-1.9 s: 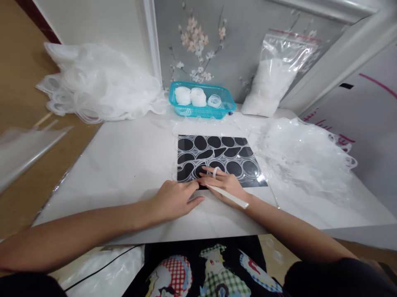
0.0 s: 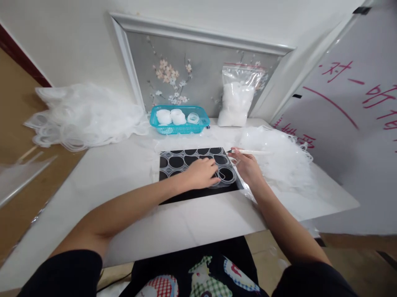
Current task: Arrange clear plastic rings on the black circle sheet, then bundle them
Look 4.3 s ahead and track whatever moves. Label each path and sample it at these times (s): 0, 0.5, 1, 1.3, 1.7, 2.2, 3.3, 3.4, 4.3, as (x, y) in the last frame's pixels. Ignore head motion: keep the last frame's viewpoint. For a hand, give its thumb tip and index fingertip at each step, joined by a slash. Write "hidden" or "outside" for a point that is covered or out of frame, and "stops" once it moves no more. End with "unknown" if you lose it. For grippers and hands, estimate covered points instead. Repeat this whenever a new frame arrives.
white craft knife: (249, 152) (249, 158) (238, 165) (237, 154) (218, 168) (216, 171) (212, 194) (224, 150) (225, 173)
bunch of clear plastic rings: (233, 161) (234, 169) (222, 174) (224, 164) hidden hidden (209, 177) hidden hidden
left hand: (217, 177)/(214, 174) (213, 149)/(211, 155) (217, 166)/(215, 172) (208, 184)/(211, 174) (184, 196)/(188, 193) (185, 199)/(189, 194) (184, 196)/(188, 196) (183, 196)/(188, 196) (202, 196)/(206, 190)
right hand: (234, 150)/(232, 151) (239, 161)/(233, 162) (229, 166)/(222, 168) (239, 152)/(227, 146) (200, 175)/(198, 176) (199, 180)/(197, 182) (200, 183)/(193, 181) (209, 162)/(202, 160) (214, 177)/(210, 178)

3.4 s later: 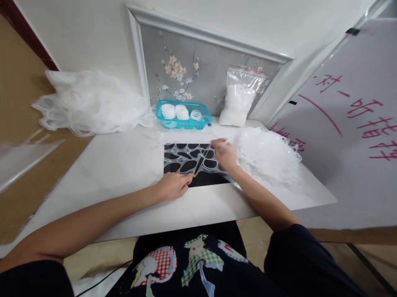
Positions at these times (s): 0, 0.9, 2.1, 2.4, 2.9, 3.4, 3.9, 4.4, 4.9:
white craft knife: (225, 144) (223, 164) (249, 157) (231, 166) (233, 169) (281, 120) (232, 98) (229, 89) (342, 75)
clear plastic ring sheet: (192, 159) (197, 159) (196, 159) (196, 159) (196, 159) (197, 157) (197, 157) (197, 157) (210, 152)
bunch of clear plastic rings: hidden hidden hidden hidden hidden hidden (208, 116) (217, 113) (295, 99)
left hand: (184, 183)/(188, 184) (202, 184)/(205, 180) (209, 183)/(214, 179) (215, 183)/(219, 176) (217, 182)/(219, 177) (214, 171)/(219, 170) (187, 102)/(183, 106) (184, 145)/(182, 138) (200, 135)/(198, 137)
right hand: (210, 154)/(203, 152) (213, 167)/(210, 168) (233, 158)/(228, 160) (227, 167)/(222, 168) (226, 170)/(220, 171) (256, 114)/(251, 115) (216, 87)/(212, 89) (227, 87)/(228, 87) (328, 78)/(334, 76)

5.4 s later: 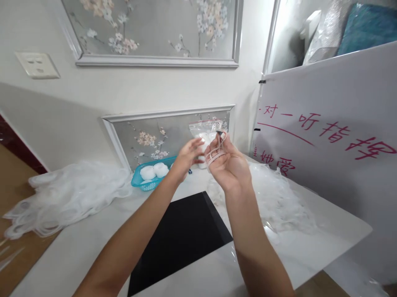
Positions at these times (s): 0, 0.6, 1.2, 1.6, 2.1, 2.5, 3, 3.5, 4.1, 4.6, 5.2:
white craft knife: (223, 135) (156, 183) (167, 182) (168, 206) (142, 226) stops
bunch of clear plastic rings: (215, 153) (151, 197) (163, 197) (185, 215) (162, 195) (150, 198) (151, 190) (143, 197) (147, 200) (146, 201) (158, 197)
left hand: (202, 146)/(202, 140) (150, 189)/(152, 192) (149, 186)/(151, 190) (128, 182)/(127, 185) (140, 188)/(139, 193) (143, 197)/(146, 200) (147, 196)/(143, 184) (151, 202)/(150, 203) (152, 197)/(151, 203) (151, 201)/(157, 204) (147, 222)/(158, 216)
right hand: (221, 134)/(224, 134) (143, 183)/(143, 182) (156, 180)/(156, 182) (161, 217)/(175, 220) (156, 170)/(153, 169) (176, 160)/(164, 161) (185, 160)/(162, 152) (164, 170)/(156, 156) (145, 184)/(152, 153) (160, 172)/(154, 155) (194, 152)/(163, 154)

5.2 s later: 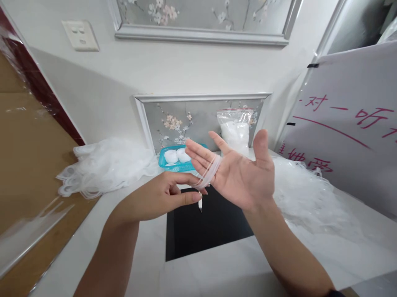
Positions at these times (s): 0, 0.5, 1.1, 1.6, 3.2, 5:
bunch of clear plastic rings: (209, 173) (196, 174) (204, 187) (206, 189) (207, 193) (191, 189)
left hand: (200, 195)/(205, 192) (190, 191)/(204, 174) (193, 220)/(196, 224) (198, 226)/(204, 225) (197, 231)/(189, 238) (199, 196)/(199, 165)

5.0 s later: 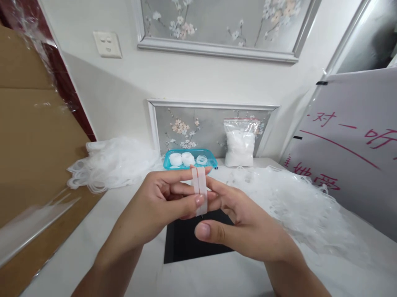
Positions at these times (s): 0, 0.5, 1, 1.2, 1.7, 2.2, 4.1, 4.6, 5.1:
white craft knife: (201, 208) (201, 208) (201, 208) (201, 208) (201, 208) (201, 208) (201, 208) (199, 207) (195, 214)
bunch of clear plastic rings: (200, 191) (201, 192) (208, 194) (209, 197) (204, 198) (218, 178) hidden (175, 161) (175, 161)
left hand: (207, 197)/(207, 169) (204, 201)/(210, 170) (202, 223)/(202, 232) (203, 230)/(191, 255) (199, 225)/(193, 248) (209, 218)/(213, 197) (97, 141)/(105, 142) (125, 159)/(113, 155) unknown

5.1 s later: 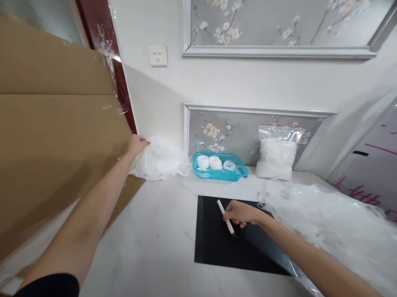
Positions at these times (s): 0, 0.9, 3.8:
white craft knife: (226, 217) (255, 185) (310, 198)
clear plastic ring sheet: hidden (196, 161) (228, 201)
right hand: (225, 218)/(231, 222) (231, 177)/(240, 183) (259, 179)/(266, 179)

